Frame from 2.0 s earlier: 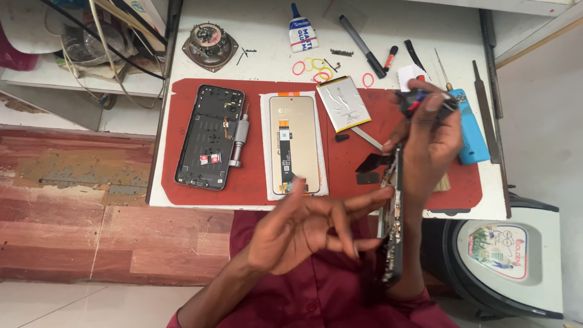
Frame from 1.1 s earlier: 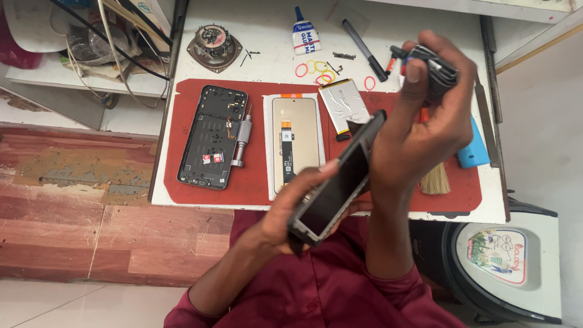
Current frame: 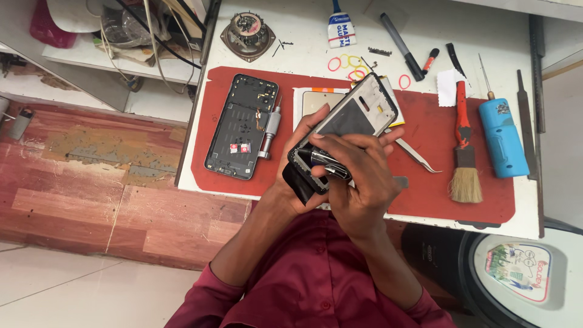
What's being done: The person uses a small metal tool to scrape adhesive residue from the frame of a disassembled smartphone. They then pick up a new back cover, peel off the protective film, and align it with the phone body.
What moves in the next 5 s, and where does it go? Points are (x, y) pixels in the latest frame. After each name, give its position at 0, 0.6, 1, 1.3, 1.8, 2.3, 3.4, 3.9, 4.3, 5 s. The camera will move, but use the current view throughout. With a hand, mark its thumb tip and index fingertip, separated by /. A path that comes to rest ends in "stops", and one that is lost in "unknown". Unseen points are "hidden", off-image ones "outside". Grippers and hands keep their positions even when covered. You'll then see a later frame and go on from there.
left hand: (319, 109)/(367, 126) (310, 140)/(336, 121) (309, 123)/(346, 121) (310, 132)/(338, 118) (311, 148)/(329, 114) (313, 129)/(334, 123) (310, 133)/(337, 128) (313, 115)/(340, 129) stops
right hand: (333, 165)/(321, 137) (328, 169)/(316, 142) (322, 168)/(315, 142) (322, 169)/(315, 143) (324, 163)/(319, 138) (325, 165)/(320, 140) (328, 171)/(322, 144) (335, 159)/(328, 136) (334, 159)/(327, 133) (325, 158)/(323, 134)

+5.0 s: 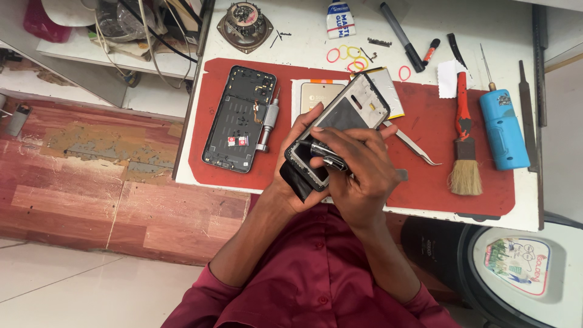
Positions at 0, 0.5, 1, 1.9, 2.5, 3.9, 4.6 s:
black glue tube with metal tip: (326, 154) (328, 152) (329, 152) (333, 149) (338, 145) stops
right hand: (323, 152)/(320, 128) (324, 153)/(322, 127) (322, 150)/(323, 127) (323, 148)/(327, 126) (325, 145)/(333, 122) (324, 141)/(335, 120) (331, 139)/(338, 117)

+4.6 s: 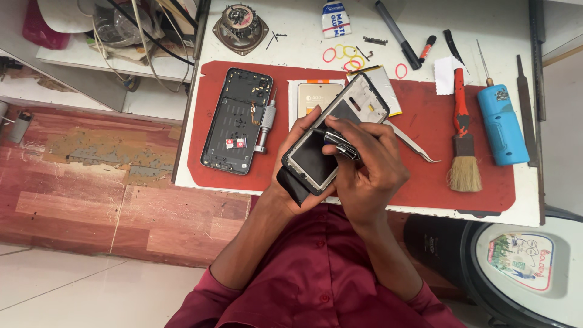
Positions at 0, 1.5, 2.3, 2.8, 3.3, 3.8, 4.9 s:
black glue tube with metal tip: (339, 144) (347, 136) (350, 134) (349, 133) (353, 131) (356, 131) (360, 128)
right hand: (328, 139)/(335, 118) (341, 131)/(346, 111) (343, 128)/(349, 108) (343, 128)/(349, 109) (345, 127)/(354, 108) (347, 126)/(355, 107) (348, 124)/(359, 106)

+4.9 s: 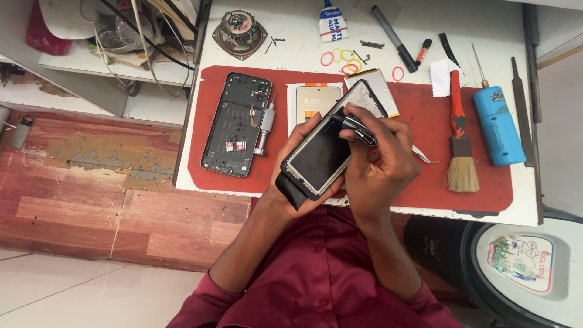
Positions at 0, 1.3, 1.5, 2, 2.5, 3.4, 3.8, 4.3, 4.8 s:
black glue tube with metal tip: (357, 129) (365, 123) (363, 125) (366, 122) (368, 122) (391, 115) (380, 116) (378, 116) (371, 120)
left hand: (311, 118)/(339, 127) (312, 118)/(341, 128) (312, 117)/(342, 130) (312, 117)/(344, 133) (313, 118)/(345, 133) (312, 117)/(364, 126) (313, 112)/(370, 120) (312, 118)/(358, 129) (312, 118)/(356, 134)
right hand: (346, 125)/(356, 107) (351, 120)/(364, 103) (351, 121)/(362, 104) (351, 121)/(366, 102) (355, 118)/(368, 100) (374, 113)/(391, 95) (369, 117)/(379, 90) (367, 117)/(380, 93) (358, 121)/(375, 97)

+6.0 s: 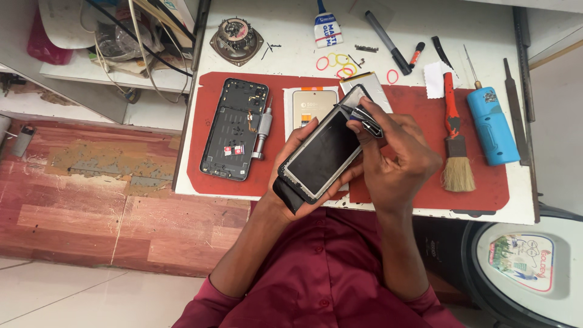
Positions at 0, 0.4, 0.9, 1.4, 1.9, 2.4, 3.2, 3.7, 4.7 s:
black glue tube with metal tip: (364, 121) (365, 122) (367, 121) (364, 124) (366, 123) (370, 119) (369, 121) (396, 122) (387, 120)
left hand: (308, 120)/(354, 134) (308, 120)/(352, 133) (308, 120)/(354, 134) (310, 119)/(354, 131) (308, 122)/(352, 134) (308, 123)/(355, 134) (308, 122)/(354, 134) (313, 120)/(366, 129) (305, 122)/(354, 122)
right hand: (350, 124)/(368, 100) (350, 125)/(369, 101) (352, 124)/(369, 101) (351, 125)/(368, 102) (350, 126)/(368, 102) (354, 121)/(374, 99) (352, 122)/(372, 99) (380, 120)/(396, 102) (378, 118)/(387, 95)

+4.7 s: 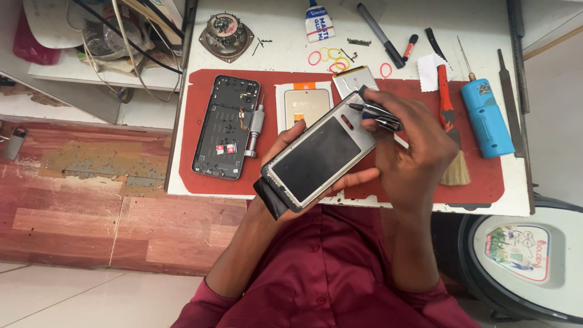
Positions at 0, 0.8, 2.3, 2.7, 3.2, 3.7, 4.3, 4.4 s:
black glue tube with metal tip: (379, 116) (364, 123) (365, 124) (369, 122) (372, 121) (371, 121) (374, 119) (375, 117)
left hand: (296, 119)/(347, 118) (300, 124)/(347, 129) (301, 124)/(347, 130) (301, 124)/(348, 132) (302, 124)/(349, 132) (302, 124)/(351, 130) (304, 123)/(351, 123) (304, 124)/(352, 124)
right hand: (370, 114)/(378, 91) (351, 118)/(358, 96) (354, 120)/(360, 98) (364, 118)/(364, 96) (369, 118)/(368, 95) (369, 118)/(367, 95) (373, 118)/(370, 93) (372, 118)/(372, 93)

